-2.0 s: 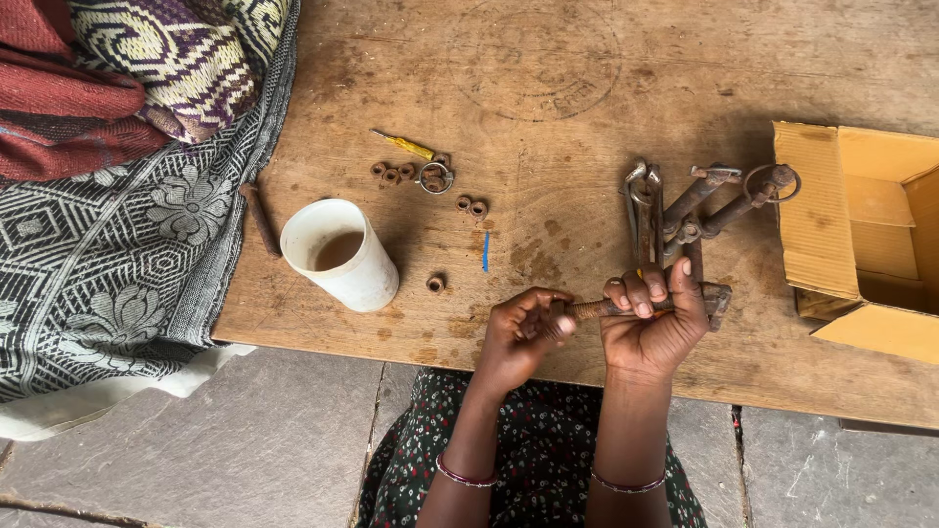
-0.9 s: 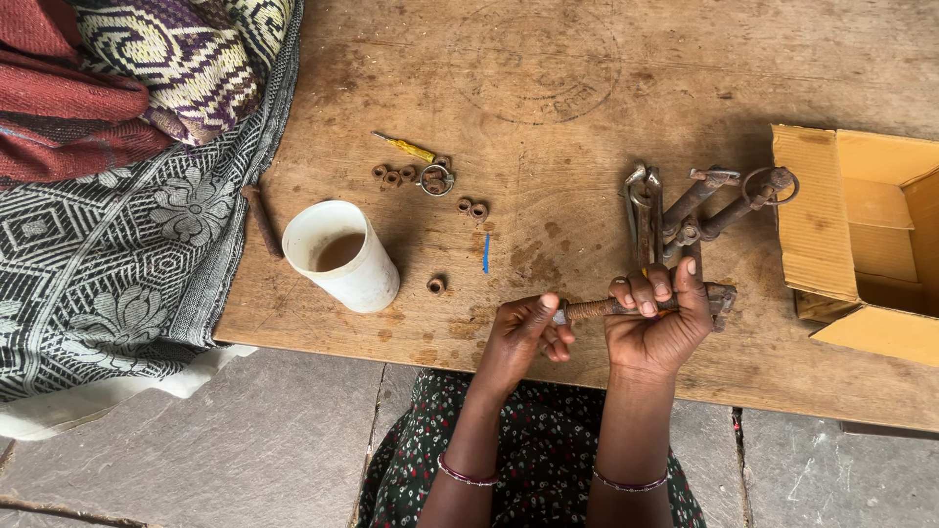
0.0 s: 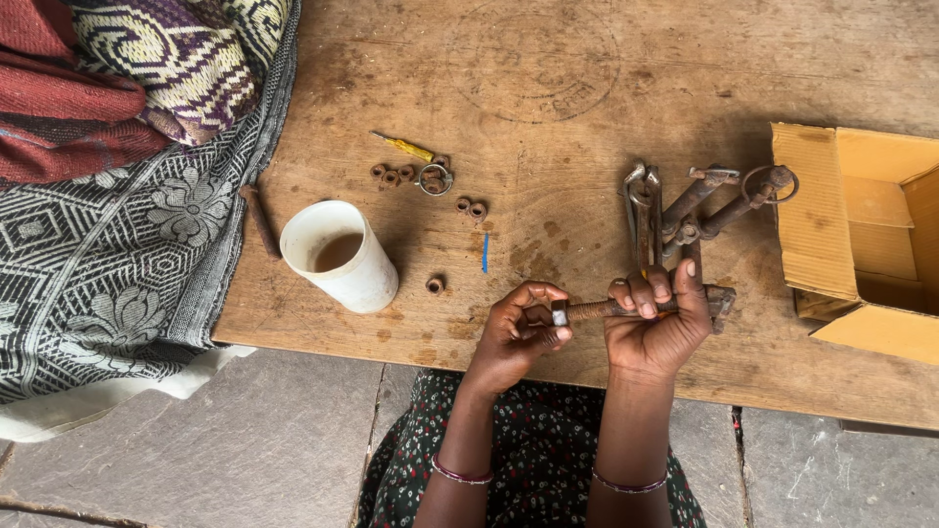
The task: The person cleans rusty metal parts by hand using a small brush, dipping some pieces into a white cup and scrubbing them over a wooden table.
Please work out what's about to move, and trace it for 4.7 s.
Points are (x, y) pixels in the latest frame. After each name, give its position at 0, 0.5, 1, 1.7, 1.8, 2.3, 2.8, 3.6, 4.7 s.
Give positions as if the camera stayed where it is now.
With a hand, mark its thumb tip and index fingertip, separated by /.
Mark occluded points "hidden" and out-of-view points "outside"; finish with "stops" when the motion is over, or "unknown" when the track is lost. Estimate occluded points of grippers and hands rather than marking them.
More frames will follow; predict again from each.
long rusty bolt with flat tab head: (640, 305) (641, 305) (641, 306) (642, 304) (641, 305) (646, 306) (647, 307) (643, 303) (611, 290)
rusty hex nut: (559, 312) (561, 313) (557, 313) (556, 310) (557, 312) (561, 312) (556, 314) (546, 291) (490, 271)
left hand: (571, 329)/(566, 302) (577, 327)/(570, 297) (551, 293)/(562, 322) (566, 326)/(556, 288) (576, 325)/(571, 294) (571, 334)/(566, 288) (547, 292)/(557, 328) (550, 303)/(553, 280) (591, 308)/(595, 310)
right hand: (697, 267)/(687, 259) (699, 266)/(688, 260) (697, 266)/(686, 259) (700, 262)/(686, 272) (700, 262)/(687, 271) (703, 267)/(690, 269) (704, 268)/(692, 273) (705, 264)/(691, 288) (612, 257)/(623, 254)

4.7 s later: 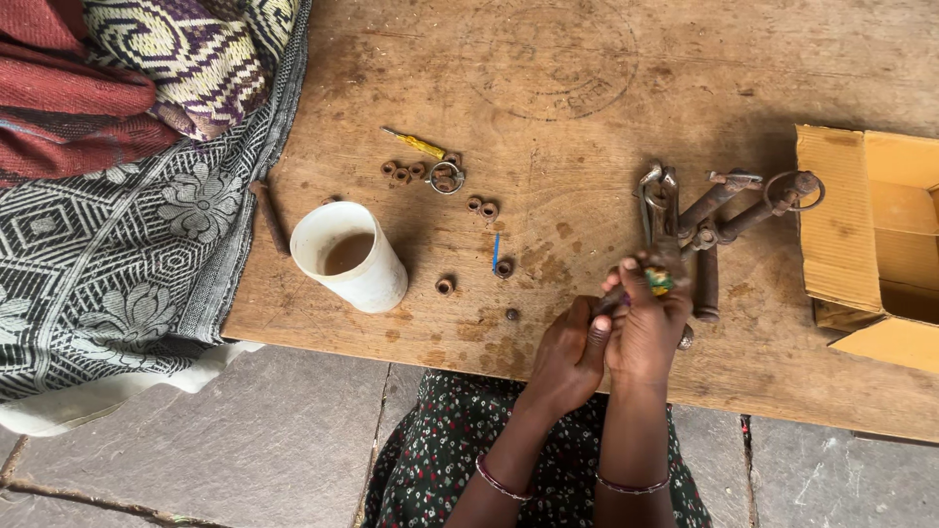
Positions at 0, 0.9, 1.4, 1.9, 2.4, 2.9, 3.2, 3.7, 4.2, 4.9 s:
long rusty bolt with flat tab head: (624, 295) (582, 317) (548, 298) (552, 296) (546, 279) (542, 298) (539, 286) (526, 301) (518, 279) (497, 293)
small yellow, green and purple scrubber: (659, 280) (613, 297) (676, 260) (587, 230) (597, 240) (557, 290) (561, 268) (552, 284) (570, 283) (528, 315)
left hand: (603, 312)/(605, 314) (559, 317)/(562, 366) (523, 302)/(538, 357) (528, 305)/(537, 351) (527, 313)/(553, 325) (517, 312)/(537, 351) (520, 300)/(546, 334) (472, 300)/(537, 338) (477, 309)/(526, 333) (477, 294)/(482, 302)
right hand: (625, 261)/(637, 258) (594, 303)/(578, 297) (633, 231)/(632, 221) (607, 185)/(563, 238) (613, 216)/(582, 209) (535, 285)/(536, 299) (519, 266)/(528, 277) (518, 285)/(507, 280) (625, 256)/(565, 259) (533, 312)/(511, 293)

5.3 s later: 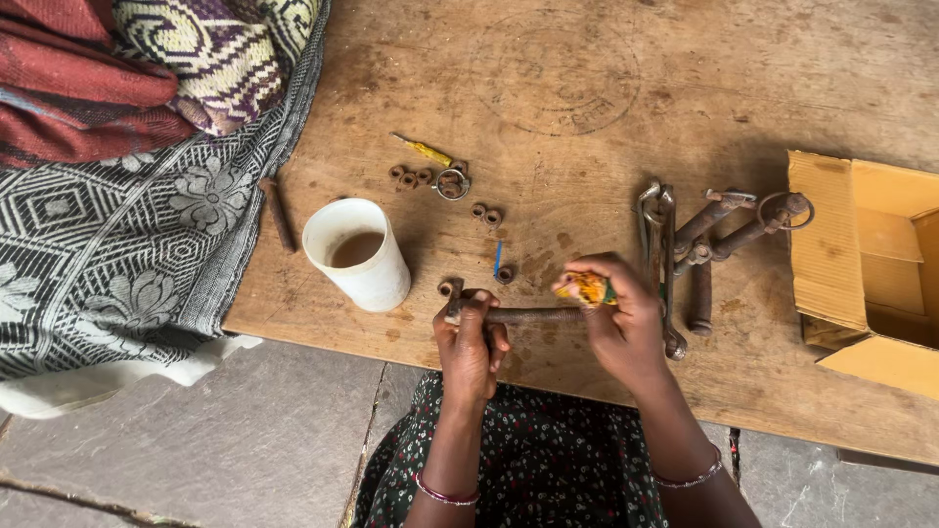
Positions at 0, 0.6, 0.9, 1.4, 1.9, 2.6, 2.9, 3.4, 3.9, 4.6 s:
long rusty bolt with flat tab head: (516, 314) (519, 348) (519, 334) (514, 349) (496, 327) (494, 323) (470, 311) (497, 320) (506, 322) (532, 374)
small yellow, green and purple scrubber: (588, 289) (559, 340) (548, 355) (557, 320) (514, 323) (503, 333) (589, 288) (565, 343) (605, 278) (545, 371)
left hand: (480, 297)/(490, 306) (520, 336)/(513, 347) (506, 306)/(509, 324) (497, 331)/(483, 344) (482, 319)/(491, 318) (466, 312)/(475, 315) (391, 302)/(423, 298) (439, 290)/(454, 303) (449, 291)/(466, 307) (511, 338)/(517, 344)
right hand: (592, 294)/(571, 268) (554, 394)/(552, 371) (572, 324)/(559, 329) (526, 347)/(547, 360) (516, 323)/(529, 303) (503, 352)/(511, 325) (583, 301)/(582, 287) (544, 335)/(534, 319) (616, 279)/(599, 257) (519, 400)/(527, 398)

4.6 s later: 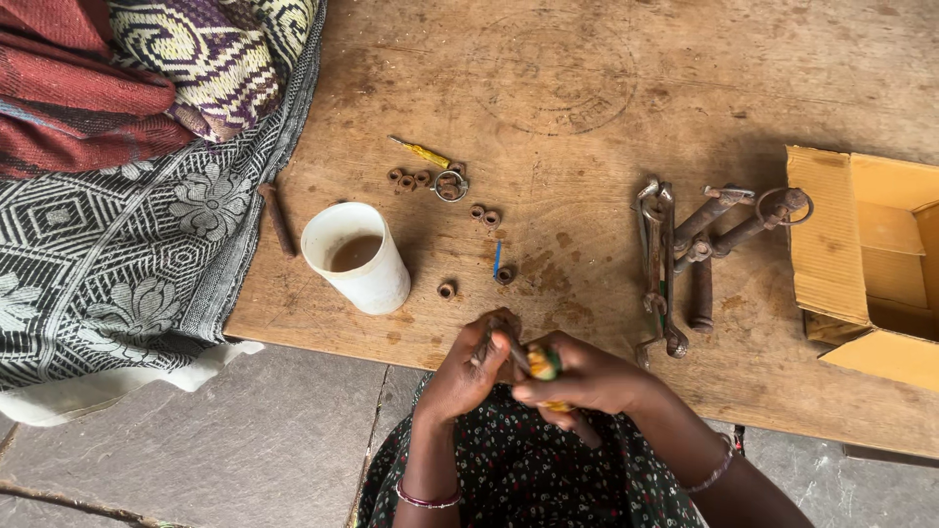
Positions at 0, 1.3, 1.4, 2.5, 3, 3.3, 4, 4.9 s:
long rusty bolt with flat tab head: (531, 370) (339, 229) (313, 229) (240, 335) (251, 336) (265, 332) (273, 333) (319, 249)
small yellow, green and purple scrubber: (544, 367) (526, 256) (527, 238) hidden (392, 249) (381, 240) hidden (387, 218)
left hand: (508, 335)/(516, 340) (344, 214)/(334, 185) (274, 221)/(274, 208) (196, 385)/(175, 390) (207, 382)/(184, 384) (220, 375)/(196, 377) (227, 374)/(205, 377) (275, 272)/(254, 268)
right hand: (518, 396)/(527, 394) (496, 264)/(497, 257) (501, 243)/(504, 239) (407, 275)/(402, 271) (409, 266)/(387, 257) (388, 250)/(363, 256) (352, 235)/(371, 245) (368, 177)/(353, 209)

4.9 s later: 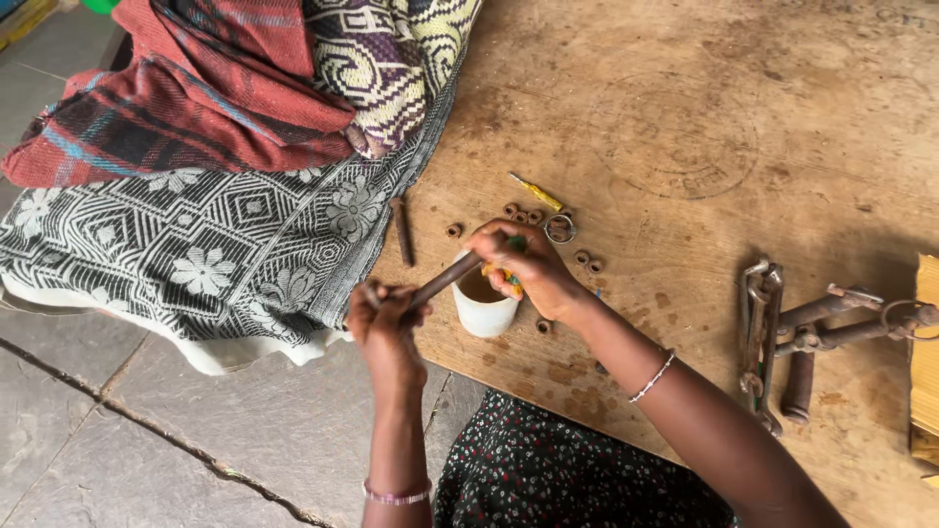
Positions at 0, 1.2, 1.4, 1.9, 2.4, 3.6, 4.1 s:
long rusty bolt with flat tab head: (440, 282) (643, 252) (587, 251) (526, 233) (382, 271) (444, 286) (630, 262)
small yellow, green and purple scrubber: (508, 264) (725, 254) (653, 245) (593, 213) (483, 262) hidden (612, 292)
left hand: (396, 295)/(379, 289) (486, 273)/(480, 286) (473, 248)/(475, 261) (483, 280)/(501, 256) (339, 300)/(369, 303) (384, 295)/(420, 309) (580, 271)/(608, 266)
right hand: (498, 225)/(476, 250) (673, 224)/(681, 226) (602, 220)/(612, 224) (549, 198)/(553, 207) (472, 256)/(458, 248) (462, 272)/(468, 284) (626, 310)/(617, 273)

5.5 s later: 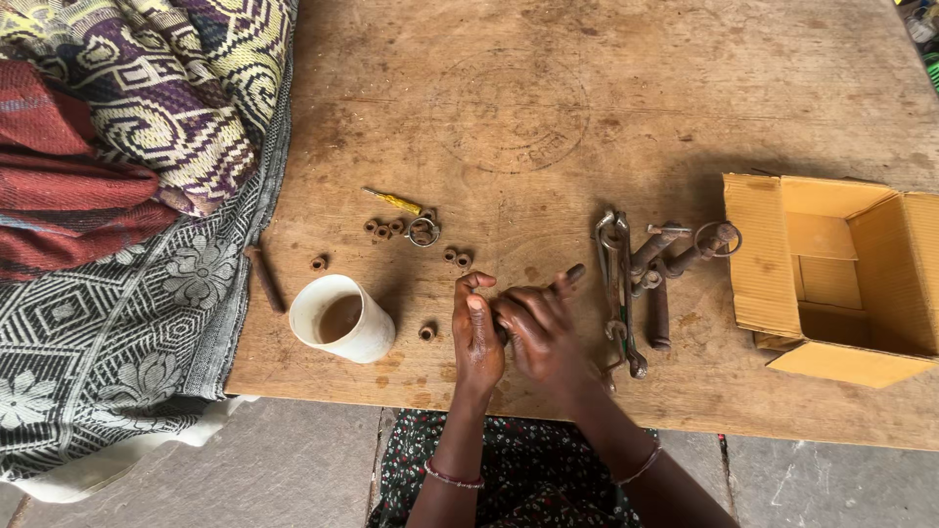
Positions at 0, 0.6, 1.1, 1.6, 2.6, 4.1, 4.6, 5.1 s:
long rusty bolt with flat tab head: (531, 305) (536, 324) (542, 345) (532, 326) (524, 318) (506, 319) (509, 331) (513, 330)
small yellow, green and purple scrubber: hidden (556, 286) (581, 299) (576, 279) (568, 272) (524, 330) (533, 341) (561, 332)
left hand: (470, 294)/(496, 282) (502, 309)/(505, 298) (507, 295)/(552, 359) (461, 308)/(523, 327) (461, 302)/(503, 324) (500, 293)/(488, 313) (500, 309)/(482, 323) (506, 295)/(486, 314)
right hand: (509, 320)/(499, 302) (553, 282)/(555, 275) (608, 296)/(595, 275) (567, 263)/(582, 269) (557, 271)/(568, 273) (514, 329)/(527, 325) (495, 353)/(501, 341) (526, 360)/(542, 353)

